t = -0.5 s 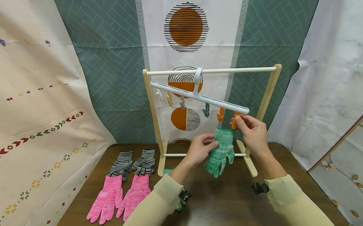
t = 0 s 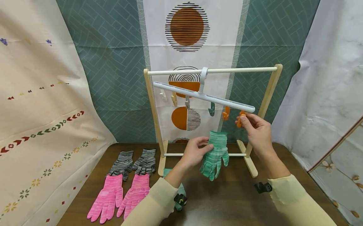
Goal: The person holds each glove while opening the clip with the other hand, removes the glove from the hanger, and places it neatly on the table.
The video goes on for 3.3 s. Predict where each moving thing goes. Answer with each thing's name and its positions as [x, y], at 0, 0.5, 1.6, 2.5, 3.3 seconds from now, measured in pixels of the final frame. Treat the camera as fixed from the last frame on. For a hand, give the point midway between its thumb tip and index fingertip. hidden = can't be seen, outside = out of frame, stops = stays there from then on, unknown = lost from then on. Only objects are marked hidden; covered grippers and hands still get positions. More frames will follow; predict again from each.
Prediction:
green knit glove: [216, 154] [212, 158] [204, 175] [201, 184] [199, 187]
left hand: [210, 142] [206, 146] [197, 159] [195, 167] [191, 168]
right hand: [239, 115] [243, 115] [248, 115] [253, 126] [251, 141]

